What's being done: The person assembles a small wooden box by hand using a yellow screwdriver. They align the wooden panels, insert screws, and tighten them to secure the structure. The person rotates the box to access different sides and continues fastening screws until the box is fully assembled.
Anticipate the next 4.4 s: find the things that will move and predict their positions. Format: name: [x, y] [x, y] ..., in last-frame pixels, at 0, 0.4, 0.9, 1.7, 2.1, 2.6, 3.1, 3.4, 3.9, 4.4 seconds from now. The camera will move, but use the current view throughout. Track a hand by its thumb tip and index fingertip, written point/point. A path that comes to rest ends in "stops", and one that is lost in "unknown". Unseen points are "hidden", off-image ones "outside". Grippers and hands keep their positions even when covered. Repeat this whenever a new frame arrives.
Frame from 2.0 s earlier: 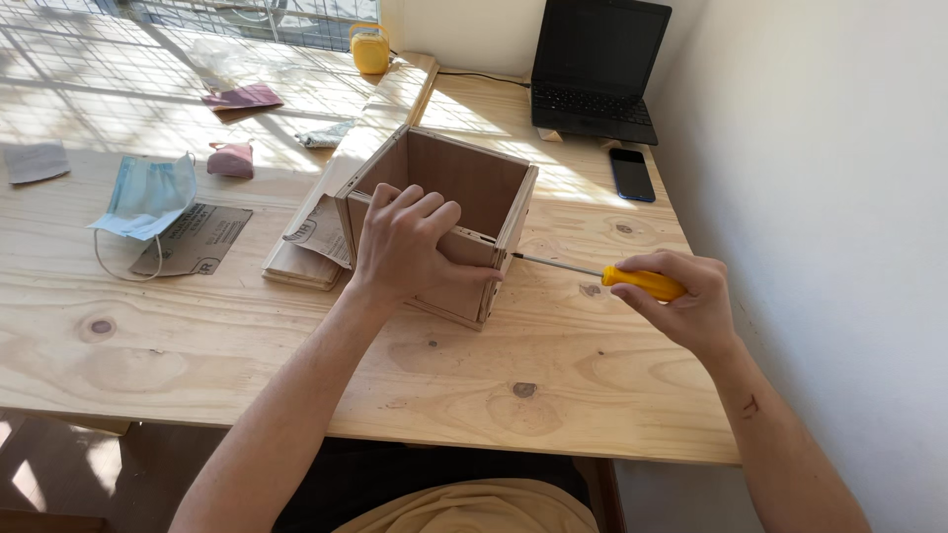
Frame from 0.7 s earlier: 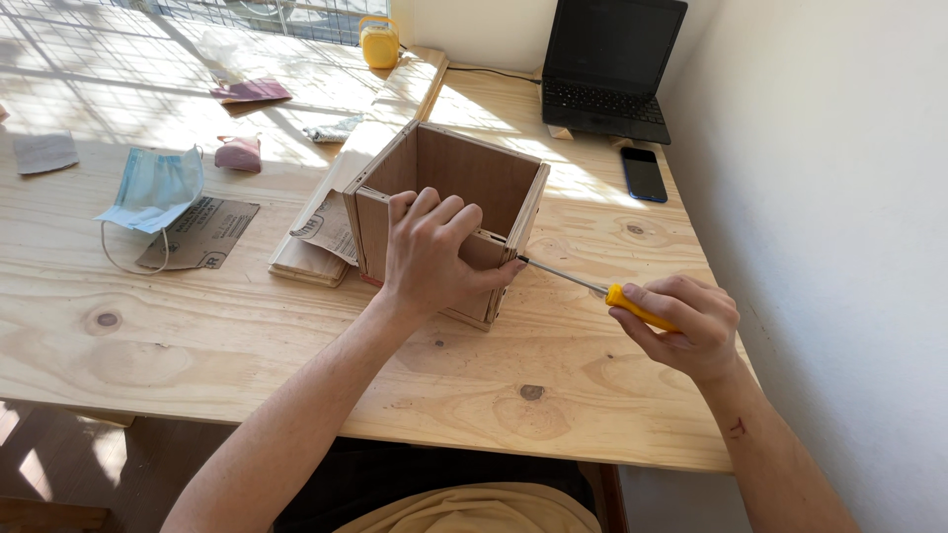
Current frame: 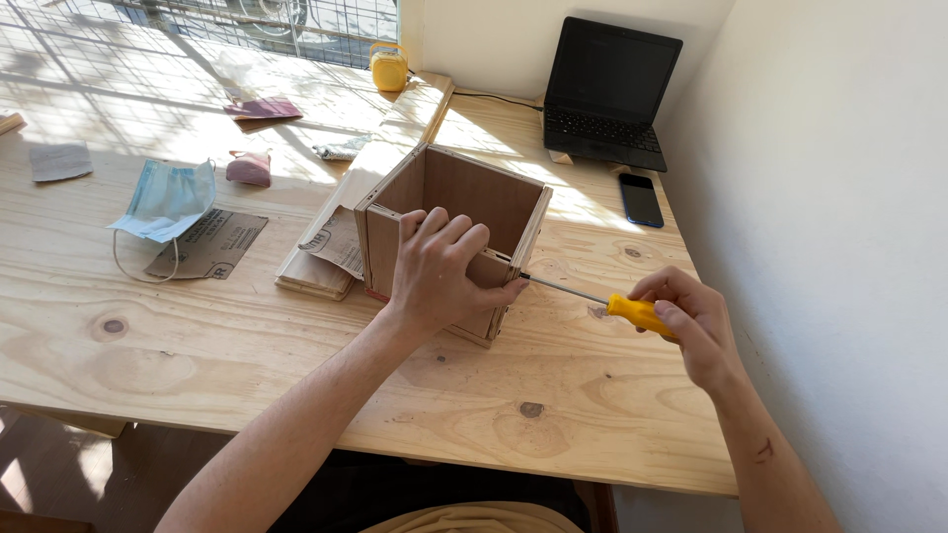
right hand: [657, 300]/[631, 292] [666, 315]/[648, 301] [664, 297]/[673, 271] [633, 313]/[662, 288] [648, 318]/[671, 294] [669, 317]/[666, 292] [662, 325]/[675, 282] [666, 314]/[687, 279] [666, 309]/[691, 282] [683, 305]/[665, 286]

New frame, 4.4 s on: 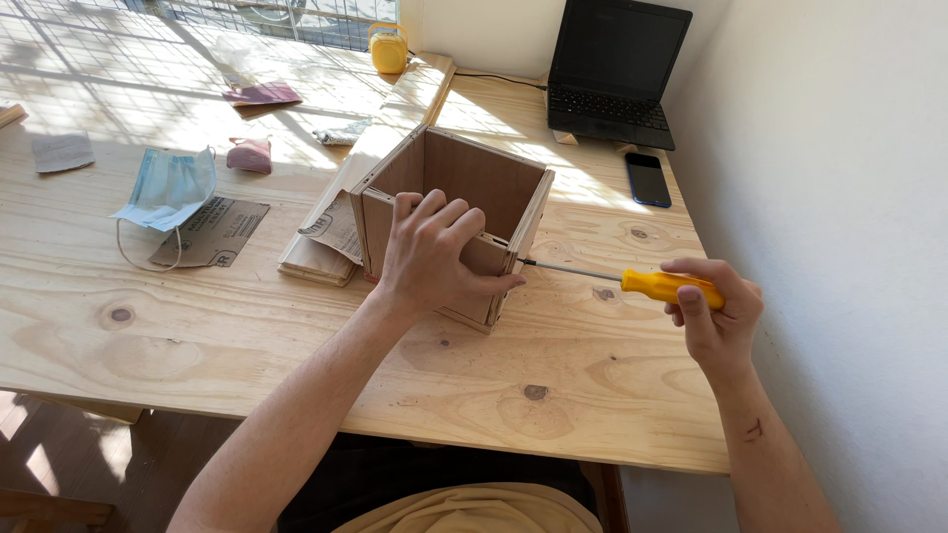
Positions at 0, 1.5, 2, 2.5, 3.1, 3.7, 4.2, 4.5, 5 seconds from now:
right hand: [686, 284]/[668, 265] [683, 268]/[679, 248] [692, 279]/[684, 255] [676, 283]/[697, 246] [677, 280]/[714, 242] [680, 276]/[697, 242] [708, 271]/[687, 242] [689, 263]/[681, 242] [647, 283]/[656, 268]

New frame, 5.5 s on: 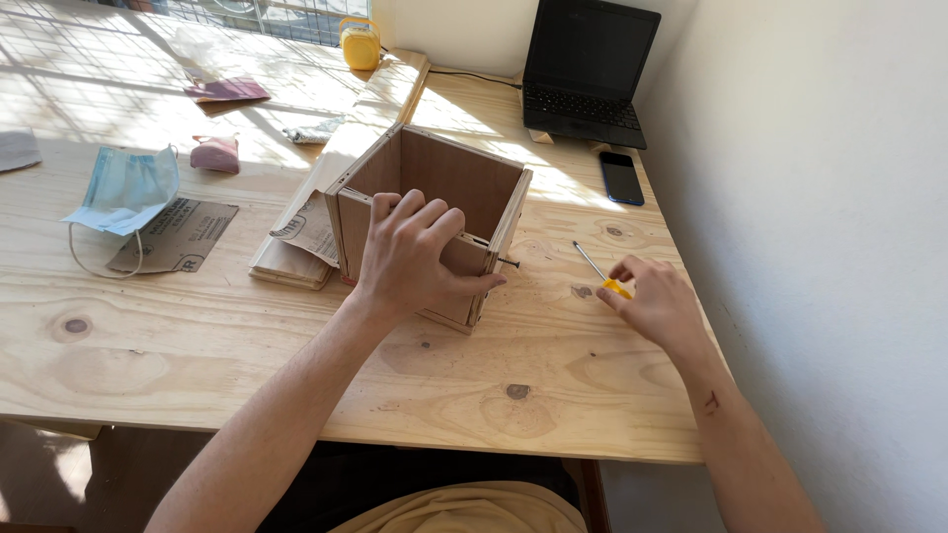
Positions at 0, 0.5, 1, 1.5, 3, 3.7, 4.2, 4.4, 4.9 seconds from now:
small wooden box: [431, 225] [430, 223] [432, 221] [434, 220] [424, 253] [433, 265] [435, 260] [435, 264] [433, 272]
yellow screwdriver: [610, 283] [617, 292] [617, 292] [617, 292] [620, 253] [637, 260] [642, 313] [635, 329] [629, 348]
black screw: [510, 262] [505, 260] [568, 238] [585, 243] [579, 261] stops
black screw: hidden hidden hidden hidden hidden hidden [533, 257] [532, 269] [525, 288]
left hand: [497, 276]/[451, 242] [496, 276]/[453, 240] [502, 274]/[453, 239] [506, 274]/[456, 239] [519, 212]/[458, 199] [542, 200]/[497, 208] [507, 315]/[497, 261] [492, 339]/[497, 272] [493, 319]/[485, 284]
right hand: [603, 294]/[614, 283] [509, 267]/[504, 279] [579, 247]/[577, 243] [576, 264]/[589, 254] [619, 266]/[626, 246] [631, 276]/[653, 252] [633, 332]/[656, 311] [630, 347]/[659, 326] [630, 360]/[659, 344]

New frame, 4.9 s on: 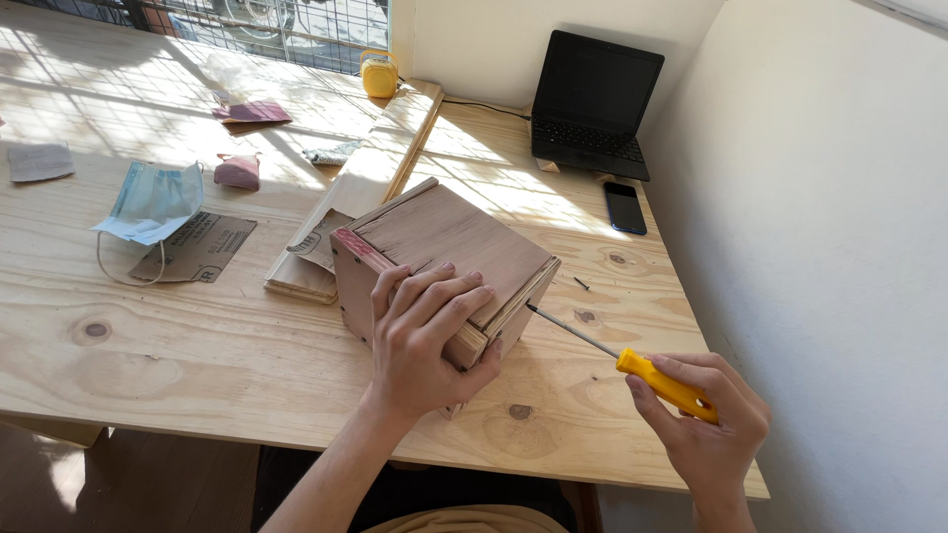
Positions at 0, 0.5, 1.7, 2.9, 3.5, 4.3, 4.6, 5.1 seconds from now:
small wooden box: [443, 286] [441, 280] [438, 259] [434, 253] stops
yellow screwdriver: [625, 360] [629, 339] [600, 317] [601, 303] [604, 303] stops
black screw: [529, 305] [532, 292] [516, 267] [514, 259] stops
left hand: [497, 333]/[492, 300] [505, 322]/[495, 292] [488, 302]/[481, 262] [490, 291]/[480, 256] [487, 292]/[479, 256] [487, 292]/[479, 256] [485, 286]/[478, 256] [486, 284]/[478, 254]
right hand: [628, 379]/[656, 364] [642, 351]/[661, 341] [615, 341]/[622, 313] [640, 314]/[634, 305] [626, 326]/[660, 310] [640, 319]/[675, 272] [639, 326]/[670, 290] [662, 308]/[660, 280]

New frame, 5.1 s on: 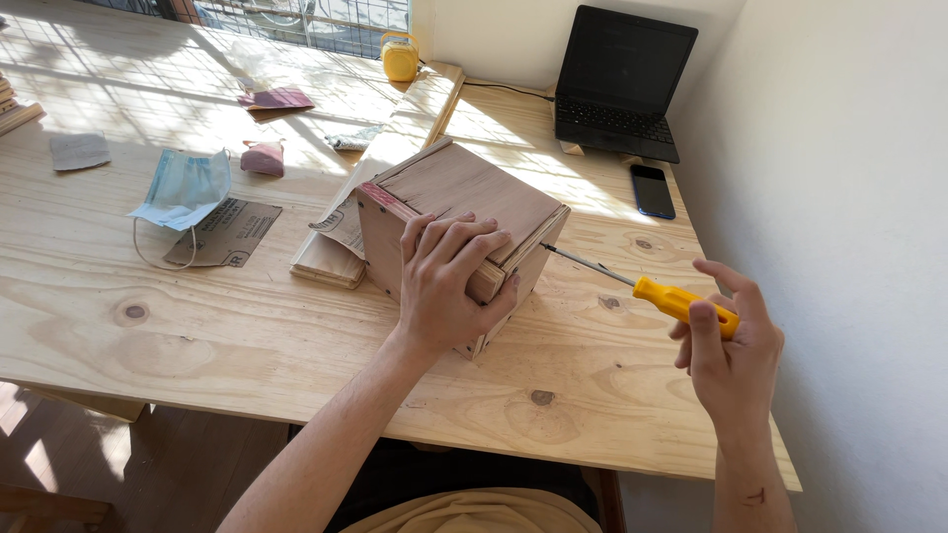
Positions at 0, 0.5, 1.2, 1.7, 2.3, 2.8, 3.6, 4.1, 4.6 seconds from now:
yellow screwdriver: [641, 287] [646, 286] [647, 286] [652, 285] [649, 290] [649, 292] [651, 293] [644, 302] [626, 321]
left hand: [514, 272]/[507, 242] [514, 272]/[507, 242] [514, 273]/[507, 243] [508, 276]/[512, 245] [522, 293]/[508, 234] [509, 281]/[506, 229] [509, 278]/[506, 231] [510, 289]/[512, 229] [511, 290]/[511, 229]
right hand: [699, 297]/[696, 267] [673, 319]/[704, 277] [707, 294]/[699, 269] [699, 312]/[717, 274] [705, 308]/[699, 281] [676, 326]/[703, 286] [670, 322]/[692, 281] [654, 312]/[667, 304] [583, 252]/[565, 272]

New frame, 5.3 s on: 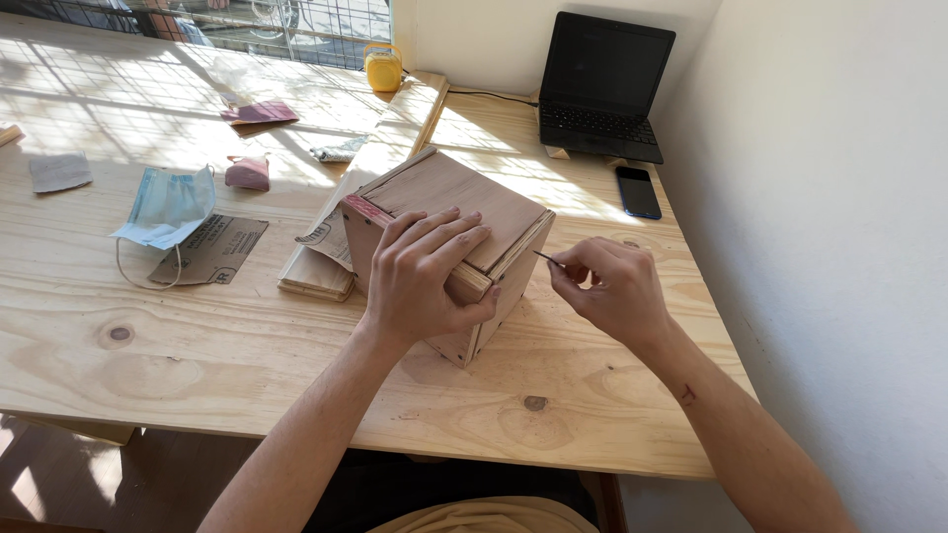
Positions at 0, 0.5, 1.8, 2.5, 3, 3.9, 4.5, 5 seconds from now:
black screw: [548, 259] [592, 277] [564, 246] stops
right hand: [556, 266]/[554, 261] [597, 282]/[600, 279] [631, 344]/[629, 316] [636, 335]/[650, 305] [652, 326]/[641, 318] [644, 332]/[678, 313] [635, 338]/[658, 312] [649, 329]/[666, 312]

